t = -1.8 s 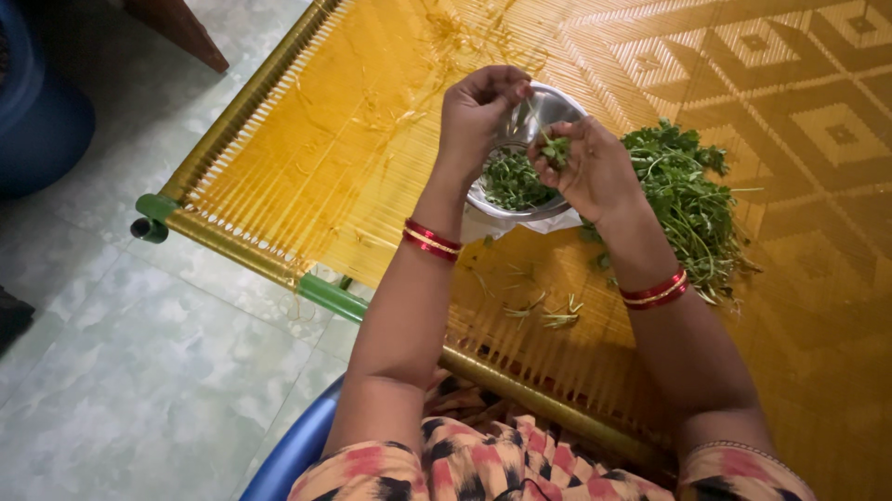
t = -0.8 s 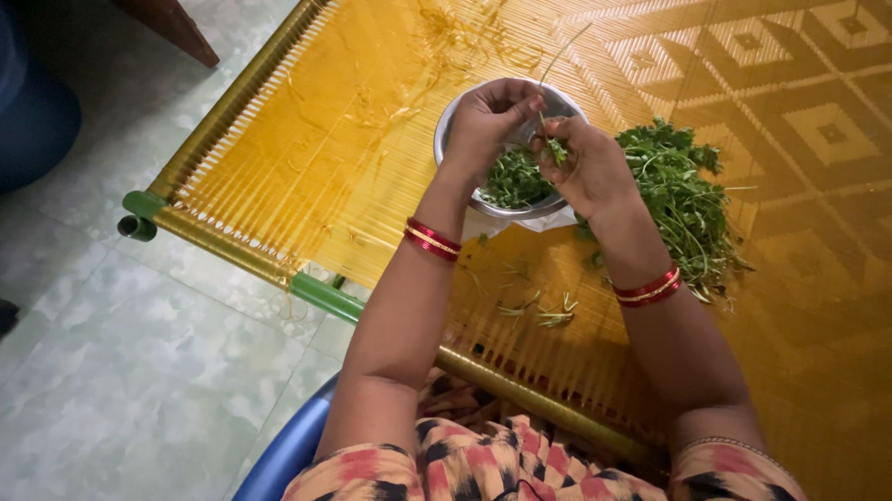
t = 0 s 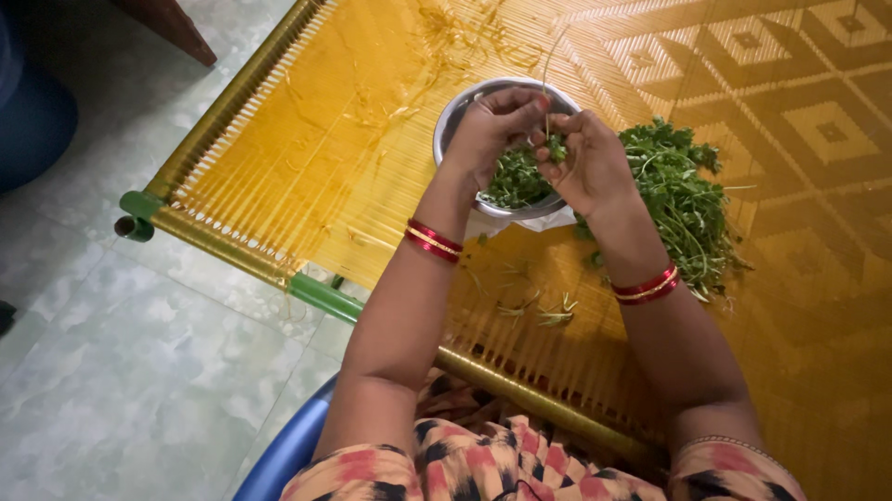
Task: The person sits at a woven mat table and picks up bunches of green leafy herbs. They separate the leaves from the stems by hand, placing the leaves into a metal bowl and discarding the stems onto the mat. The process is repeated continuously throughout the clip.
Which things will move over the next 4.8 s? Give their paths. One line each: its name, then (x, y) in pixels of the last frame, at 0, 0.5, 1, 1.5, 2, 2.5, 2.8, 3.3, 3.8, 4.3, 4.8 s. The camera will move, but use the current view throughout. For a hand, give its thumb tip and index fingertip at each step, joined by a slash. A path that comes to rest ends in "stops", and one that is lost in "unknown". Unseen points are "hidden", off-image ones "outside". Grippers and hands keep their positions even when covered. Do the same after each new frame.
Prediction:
left hand: (540, 103)/(544, 102) (531, 102)/(535, 102) (531, 100)/(534, 100) (537, 104)/(542, 103) (540, 107)/(544, 103) (540, 103)/(544, 100) (528, 96)/(533, 94) (546, 115)/(548, 113) (550, 164)/(543, 158) (528, 243)/(527, 246) (631, 219)/(641, 216)
right hand: (566, 119)/(543, 118) (557, 126)/(550, 134) (562, 122)/(551, 126) (552, 130)/(548, 134) (561, 119)/(547, 119) (558, 122)/(549, 129) (563, 126)/(554, 128) (558, 118)/(547, 122) (552, 130)/(536, 128) (607, 128)/(593, 118) (723, 81)/(709, 69)

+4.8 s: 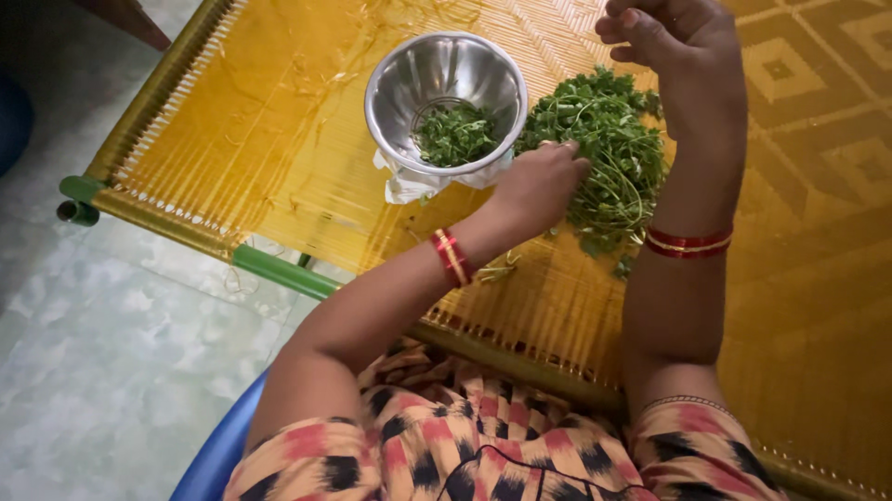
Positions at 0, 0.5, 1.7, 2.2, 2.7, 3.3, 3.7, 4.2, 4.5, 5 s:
leafy green coriander sprig: hidden hidden (475, 48) (452, 39) (437, 46) (419, 34) (457, 68) stops
left hand: (571, 176)/(581, 172) (586, 177)/(591, 174) (457, 29)/(458, 14) (432, 23)/(433, 5) (412, 13)/outside (404, 6)/outside (447, 42)/(456, 30) (465, 66)/(470, 67) (460, 70)/(456, 43) (457, 55)/(459, 49)
right hand: (637, 17)/(623, 5) (629, 15)/(621, 15) (525, 46)/(502, 65) (480, 80)/(477, 57) (479, 91)/(466, 84) (490, 80)/(483, 81) (490, 74)/(490, 75) (473, 81)/(469, 79) (492, 72)/(474, 63) (459, 91)/(450, 85)

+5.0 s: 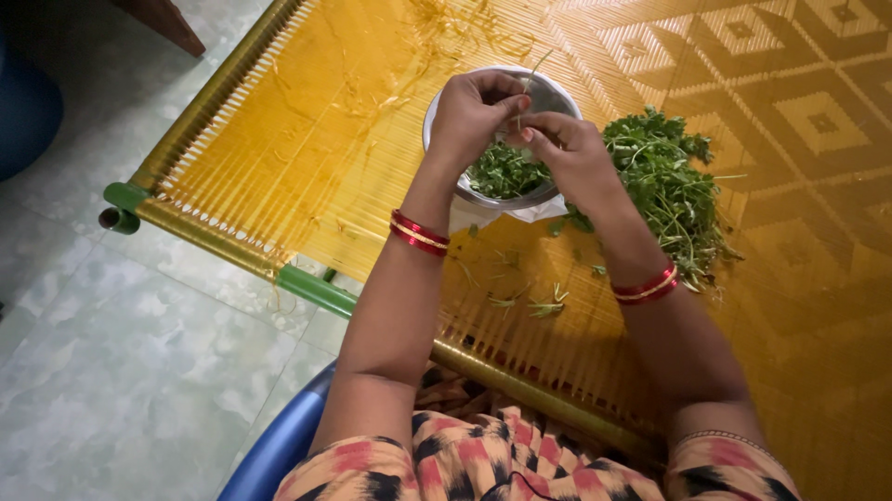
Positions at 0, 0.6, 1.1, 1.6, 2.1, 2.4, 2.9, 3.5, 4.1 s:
leafy green coriander sprig: (521, 111) (530, 103) (524, 113) (532, 106) (532, 115) (535, 113) (539, 108) (543, 123) (549, 123)
left hand: (524, 97)/(525, 92) (518, 77)/(518, 77) (524, 102)/(522, 99) (524, 89)/(525, 90) (528, 107)/(529, 109) (530, 111)/(532, 108) (535, 106)/(533, 101) (539, 112)/(541, 106) (539, 117)/(542, 111)
right hand: (526, 131)/(515, 124) (548, 124)/(538, 126) (535, 124)/(528, 128) (551, 127)/(550, 125) (547, 117)/(531, 118) (545, 124)/(535, 124) (551, 127)/(547, 128) stops

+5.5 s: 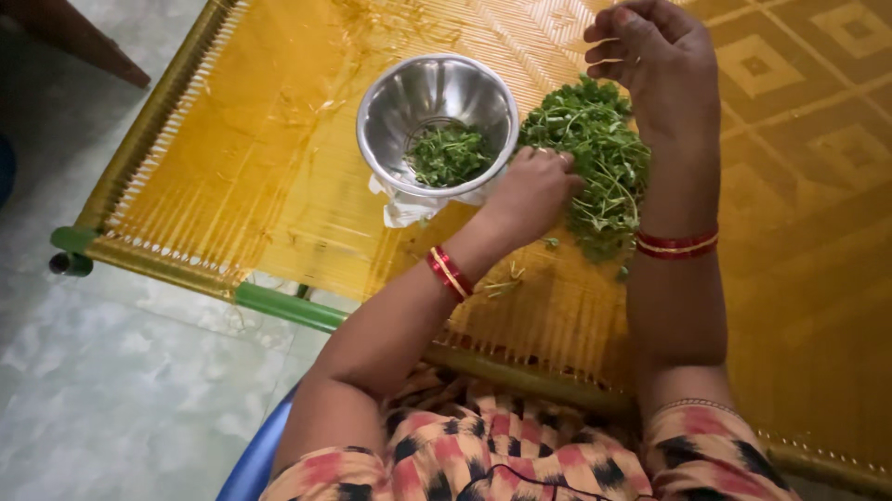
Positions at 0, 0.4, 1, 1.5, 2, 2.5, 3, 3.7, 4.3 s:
coriander sprig with dark wilted leaves: hidden hidden (516, 93) (509, 72) (499, 89) (467, 77) (467, 80) (408, 69) (390, 65)
left hand: (571, 192)/(572, 191) (568, 188)/(572, 188) (506, 88)/(504, 83) (488, 84)/(489, 84) (501, 92)/(501, 81) (459, 64)/(468, 61) (460, 66)/(469, 64) (374, 36)/(383, 29) (359, 35)/(367, 31)
right hand: (629, 12)/(616, 17) (624, 22)/(610, 27) (592, 27)/(578, 40) (543, 83)/(536, 76) (516, 90)/(514, 89) (490, 90)/(493, 88) (481, 96)/(483, 95) (482, 99)/(461, 107) (480, 118)/(458, 120)

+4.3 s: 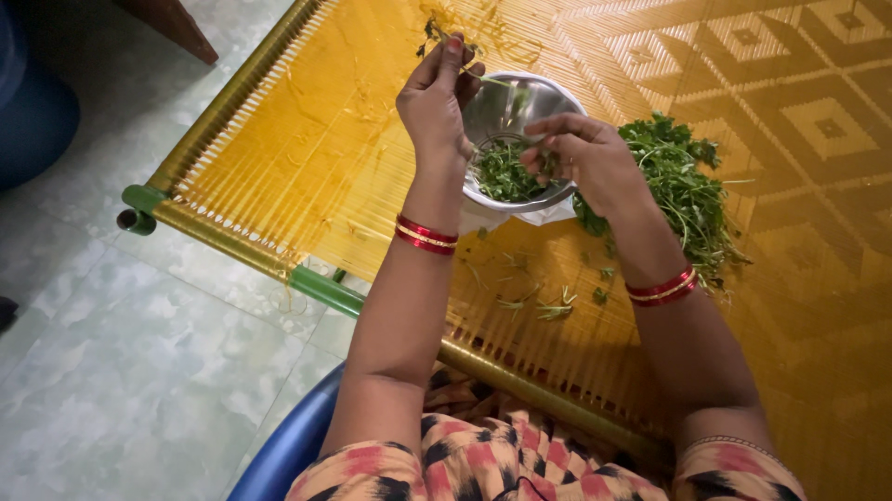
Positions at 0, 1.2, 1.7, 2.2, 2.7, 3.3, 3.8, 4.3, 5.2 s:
coriander sprig with dark wilted leaves: (477, 75) (511, 94) (522, 97) (533, 102) (521, 93) (538, 103) (534, 99) (543, 96) (495, 85)
left hand: (454, 44)/(459, 40) (493, 56)/(498, 52) (518, 67)/(523, 61) (535, 74)/(541, 75) (515, 67)/(523, 66) (535, 88)/(545, 90) (528, 81)/(539, 84) (534, 87)/(549, 84) (484, 50)/(500, 41)
right hand: (556, 137)/(534, 137) (566, 120)/(529, 128) (546, 141)/(526, 143) (563, 120)/(542, 123) (561, 134)/(533, 131) (562, 123)/(538, 127) (571, 112)/(542, 114) (557, 118)/(553, 113) (541, 134)/(518, 137)

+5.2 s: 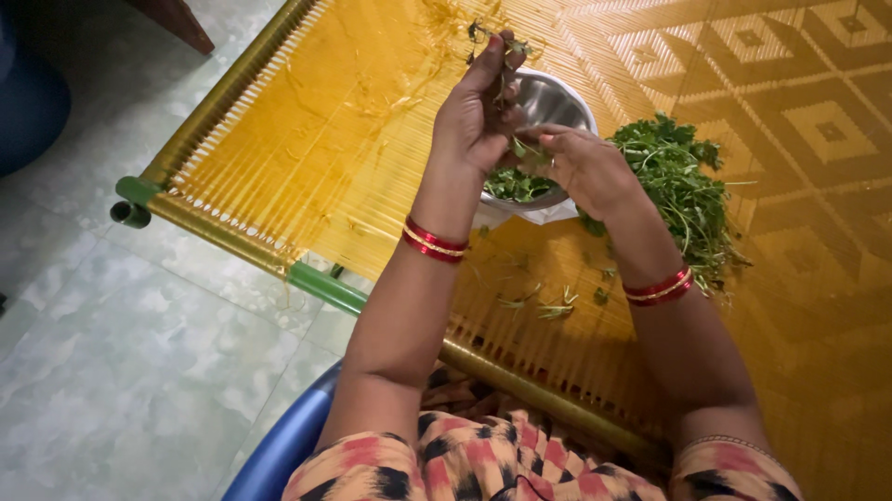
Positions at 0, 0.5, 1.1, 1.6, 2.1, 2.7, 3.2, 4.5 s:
coriander sprig with dark wilted leaves: (502, 81) (497, 77) (500, 66) (534, 71) (524, 62) (519, 56) (501, 48) (531, 63)
left hand: (492, 45)/(508, 37) (488, 46)/(505, 39) (488, 45)/(509, 35) (528, 63)/(539, 62) (518, 61)/(527, 59) (511, 55)/(523, 55) (496, 46)/(514, 42) (522, 65)/(533, 58)
right hand: (547, 131)/(523, 133) (534, 149)/(520, 152) (546, 138)/(535, 141) (565, 126)/(556, 133) (562, 133)/(562, 126) (563, 124)/(562, 124) (547, 138)/(548, 135) (557, 131)/(554, 132)

